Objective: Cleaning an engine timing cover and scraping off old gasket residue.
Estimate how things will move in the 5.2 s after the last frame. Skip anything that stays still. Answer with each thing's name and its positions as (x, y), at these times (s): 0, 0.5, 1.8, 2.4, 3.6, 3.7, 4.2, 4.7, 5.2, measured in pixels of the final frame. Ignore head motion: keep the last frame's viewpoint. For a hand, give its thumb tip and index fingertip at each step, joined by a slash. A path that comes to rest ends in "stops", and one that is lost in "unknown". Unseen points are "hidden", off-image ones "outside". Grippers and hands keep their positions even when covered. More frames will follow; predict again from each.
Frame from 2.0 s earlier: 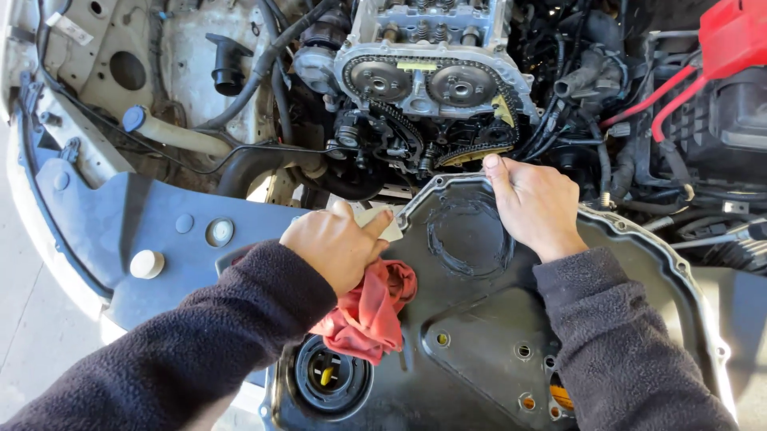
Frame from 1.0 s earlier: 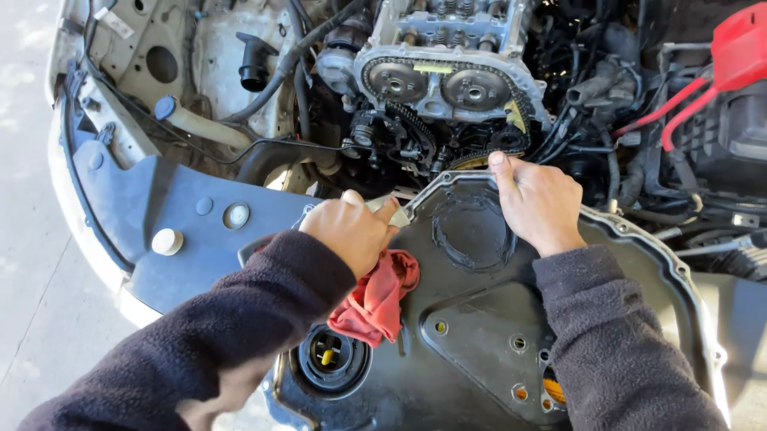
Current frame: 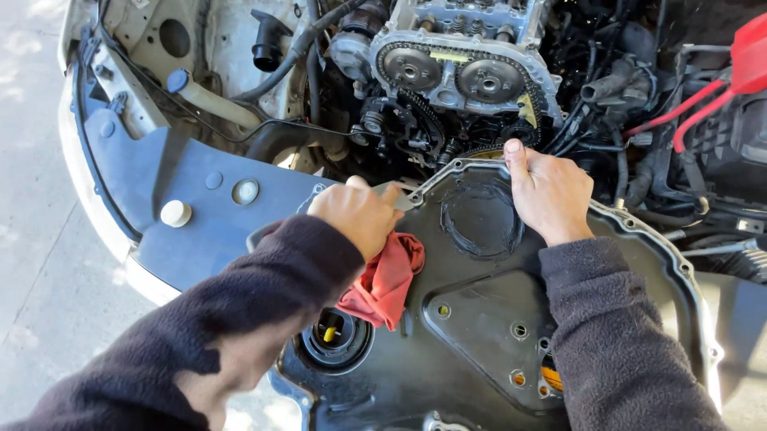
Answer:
metal scraper with red and black handle: (381, 199) (385, 193) (388, 194) (393, 195) (392, 198) (392, 201) (387, 200) (392, 196) (397, 193)
left hand: (399, 209)/(398, 184) (391, 211)/(389, 184) (394, 208)/(388, 180) (386, 198)/(384, 178) (383, 206)/(378, 188) (383, 206)/(377, 191) (379, 209)/(372, 197) (381, 204)/(372, 197) (387, 206)/(378, 193)
right hand: (512, 144)/(507, 172) (509, 143)/(503, 171) (503, 145)/(502, 179) (499, 145)/(497, 178) (496, 146)/(491, 171) stops

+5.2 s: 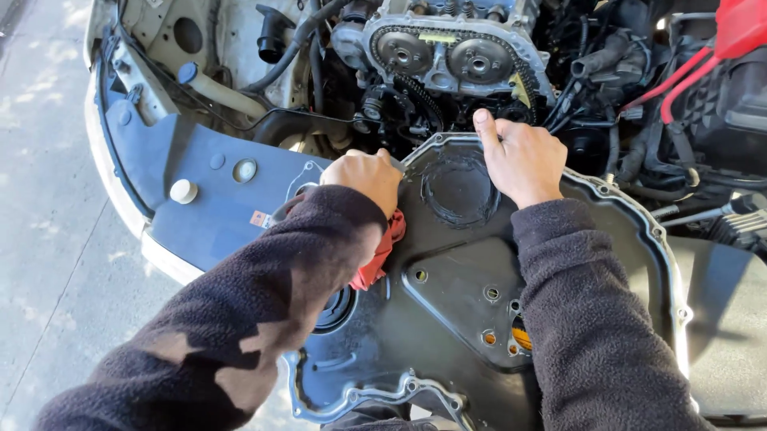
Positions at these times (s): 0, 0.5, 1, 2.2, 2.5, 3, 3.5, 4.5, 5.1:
metal scraper with red and black handle: (389, 166) (369, 168) (302, 124) (363, 174) (370, 167) (378, 166) (347, 178) (324, 178) (331, 175)
left hand: (379, 179)/(372, 167) (375, 184)/(371, 149) (382, 161)/(402, 135) (383, 186)/(388, 165) (383, 181)/(386, 157) (382, 180)/(382, 158) (349, 190)/(353, 178) (340, 194)/(340, 167) (354, 187)/(346, 161)
right hand: (482, 114)/(483, 141) (484, 115)/(485, 145) (484, 120)/(490, 148) (482, 124)/(487, 151) (481, 124)/(485, 147) (481, 120)/(485, 145) (486, 125)/(489, 150) (484, 133)/(495, 154) (482, 129)/(496, 156)

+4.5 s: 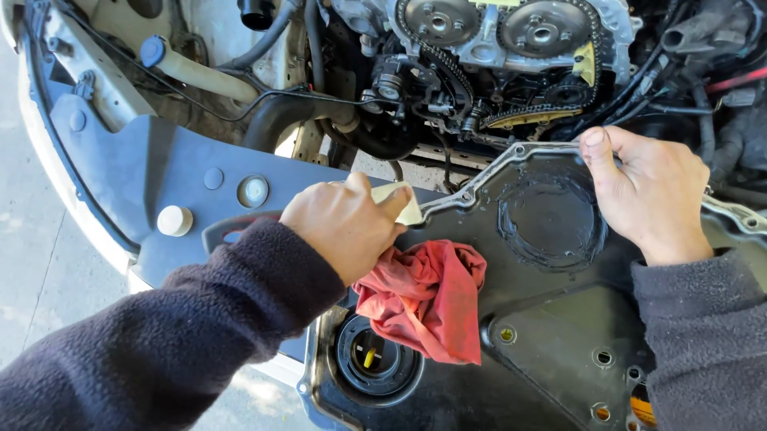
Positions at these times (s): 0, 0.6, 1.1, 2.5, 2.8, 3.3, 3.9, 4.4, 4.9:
left hand: (397, 224)/(393, 187) (415, 214)/(402, 179) (404, 220)/(392, 183) (403, 223)/(392, 180) (408, 219)/(394, 182) (404, 221)/(388, 186) (403, 221)/(383, 193) (407, 222)/(385, 192) (392, 222)/(367, 193)

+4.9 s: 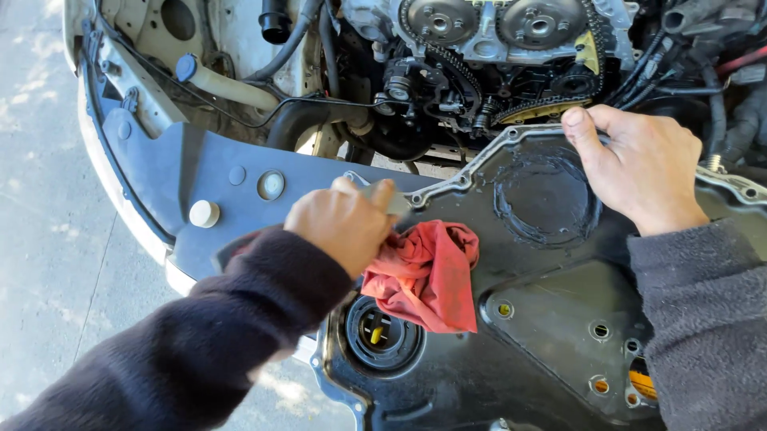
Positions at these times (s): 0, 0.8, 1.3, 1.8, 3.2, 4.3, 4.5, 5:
metal scraper with red and black handle: (372, 199) (280, 217) (240, 233) (252, 238) stops
red rag: (424, 275) (424, 275) (424, 275) (485, 141) (515, 193) (427, 162) (450, 151) (489, 105)
black engine timing cover: (554, 314) (553, 274) (549, 258) (571, 269) (551, 281) (551, 313) (546, 300) (545, 307)
left hand: (392, 210)/(368, 184) (280, 212)/(275, 173) (304, 233)/(288, 195) (492, 140)/(495, 128) (515, 187)/(544, 161) (429, 189)/(430, 144) (472, 156)/(488, 126) (569, 131)/(607, 122)
right hand: (570, 117)/(585, 146) (610, 107)/(596, 129) (595, 113)/(589, 114) (627, 74)/(588, 105) (715, 24)/(642, 50) (571, 208)/(617, 174) (623, 168)/(660, 143) (647, 157)/(655, 145)

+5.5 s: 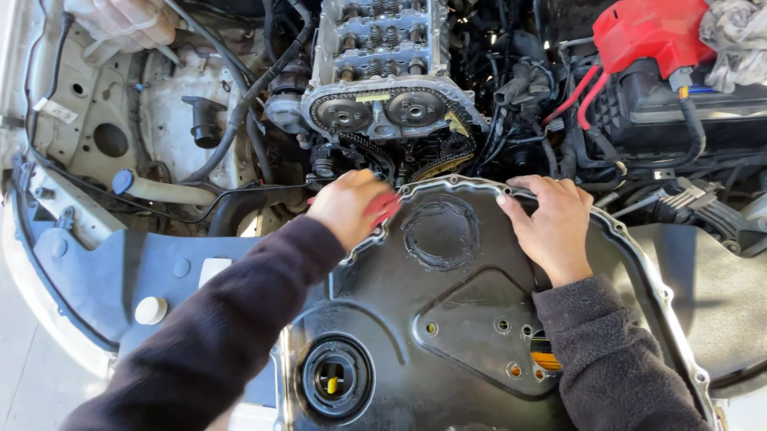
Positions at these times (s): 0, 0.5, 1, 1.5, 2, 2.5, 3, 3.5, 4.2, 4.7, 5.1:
red rag: (379, 206) (316, 243) (269, 249) (234, 355) outside outside outside (557, 424) (627, 291) (564, 184) (400, 182)
black engine timing cover: (470, 323) (473, 324) (470, 320) (466, 308) (467, 307) (465, 303) (464, 307) (464, 313) (467, 300) (466, 312) (466, 312)
left hand: (378, 213)/(387, 199) (333, 257)/(351, 240) (284, 268)/(299, 247) (272, 371)/(279, 356) outside outside outside outside (699, 350)/(684, 353) (604, 192)/(597, 202) (398, 182)/(405, 171)
right hand: (502, 203)/(513, 186) (509, 205)/(517, 195) (508, 203)/(517, 192) (504, 192)/(516, 180) (509, 192)/(518, 185) (504, 188)/(514, 176) (504, 188)/(512, 180) (513, 187)/(513, 175) outside/(735, 214) (658, 322)/(697, 298) (665, 330)/(693, 299)

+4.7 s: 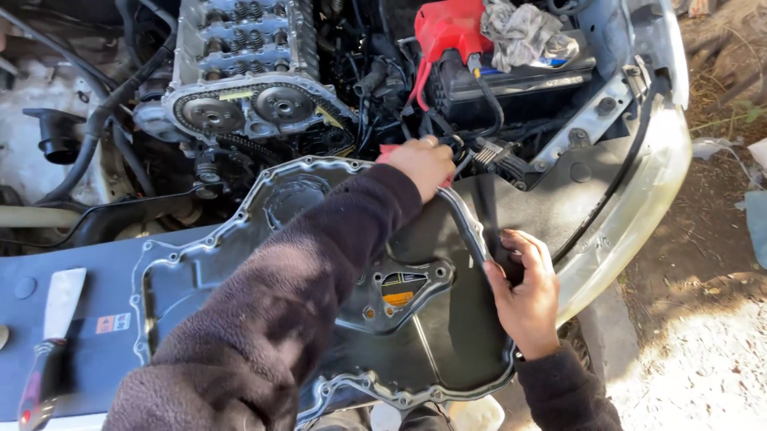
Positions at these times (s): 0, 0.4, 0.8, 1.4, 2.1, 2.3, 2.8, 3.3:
red rag: (401, 158) (269, 175) (166, 291) (110, 425) outside outside outside outside
white round cap: (2, 336) (2, 336) (2, 336) (2, 336) (2, 336) (2, 336) (2, 336) outside
black engine timing cover: (336, 287) (341, 288) (352, 279) (329, 286) stops
left hand: (444, 164)/(441, 173) (271, 176)/(279, 166) (180, 287)/(182, 284) (132, 414)/(109, 390) outside outside outside outside
right hand: (482, 264)/(505, 238) (489, 270)/(503, 240) (495, 272)/(514, 239) (250, 393)/(172, 404) outside outside (330, 379)/(318, 387) unknown

